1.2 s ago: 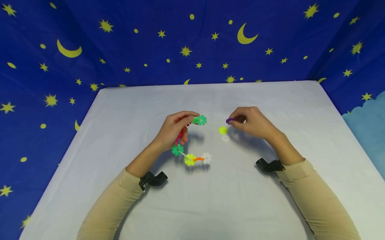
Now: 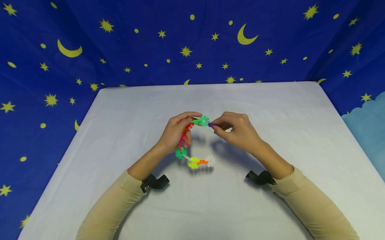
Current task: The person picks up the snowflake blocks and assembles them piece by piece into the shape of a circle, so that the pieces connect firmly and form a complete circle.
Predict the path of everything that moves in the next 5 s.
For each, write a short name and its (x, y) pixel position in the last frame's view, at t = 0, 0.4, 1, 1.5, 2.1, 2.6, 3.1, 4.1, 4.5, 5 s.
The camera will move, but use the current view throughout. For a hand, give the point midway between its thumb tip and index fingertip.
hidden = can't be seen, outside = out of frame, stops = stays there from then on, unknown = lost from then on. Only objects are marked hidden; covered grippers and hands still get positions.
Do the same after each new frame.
purple snowflake block: (212, 124) (210, 125) (209, 128) (208, 129) (208, 126) (201, 114) (204, 115) (197, 113) (198, 115) (199, 116)
left hand: (195, 117) (199, 118) (198, 120) (199, 121) (199, 119) (190, 110) (193, 110) (190, 115) (191, 117) (194, 118)
right hand: (211, 128) (209, 129) (210, 131) (209, 133) (208, 129) (208, 132) (213, 137) (220, 125) (224, 126) (221, 131)

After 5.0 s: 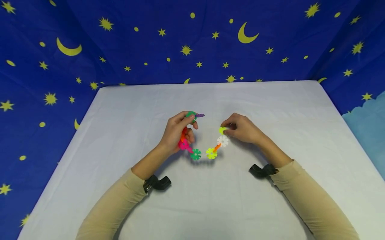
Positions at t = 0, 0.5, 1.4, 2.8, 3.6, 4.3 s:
purple snowflake block: (200, 115) (201, 116) (203, 119) (206, 123) (206, 125) (205, 122)
yellow snowflake block: (223, 130) (225, 130) (221, 122) (214, 124) stops
left hand: (194, 118) (195, 118) (196, 123) (202, 123) (204, 128) (203, 124)
right hand: (222, 130) (223, 130) (223, 120) (215, 122) stops

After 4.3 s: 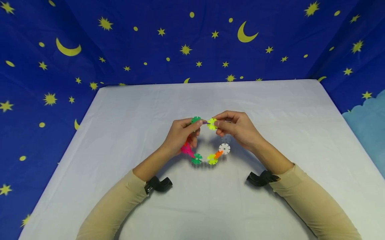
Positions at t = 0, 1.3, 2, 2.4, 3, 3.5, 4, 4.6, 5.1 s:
white snowflake block: (226, 138) (227, 138) (224, 135) (221, 127) (217, 124) (217, 123) (215, 126) stops
right hand: (214, 123) (224, 140) (224, 136) (221, 129) (218, 128) stops

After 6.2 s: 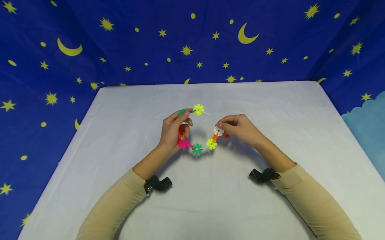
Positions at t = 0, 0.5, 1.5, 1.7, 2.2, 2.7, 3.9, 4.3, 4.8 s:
multicolored snowflake block assembly: (184, 143) (196, 147) (200, 153) (201, 153) (200, 154) (199, 153) (205, 156) stops
purple snowflake block: (191, 111) (194, 119) hidden hidden hidden hidden hidden hidden hidden
yellow snowflake block: (199, 109) (200, 113) (200, 120) (202, 121) (202, 123) (201, 123) (204, 125) (202, 124) (200, 122)
white snowflake block: (206, 113) (208, 116) (209, 122) (209, 123) (210, 125) (209, 125) (211, 127) (209, 124) (207, 122)
left hand: (189, 111) (191, 117) (196, 121) (197, 122) (198, 122) (198, 123) (201, 125) (199, 122) (196, 120)

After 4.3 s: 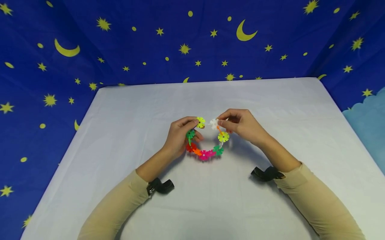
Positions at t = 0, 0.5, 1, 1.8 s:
multicolored snowflake block assembly: (204, 155) (203, 154) (209, 151) (212, 151)
left hand: (197, 121) (195, 119) (193, 114) (203, 137)

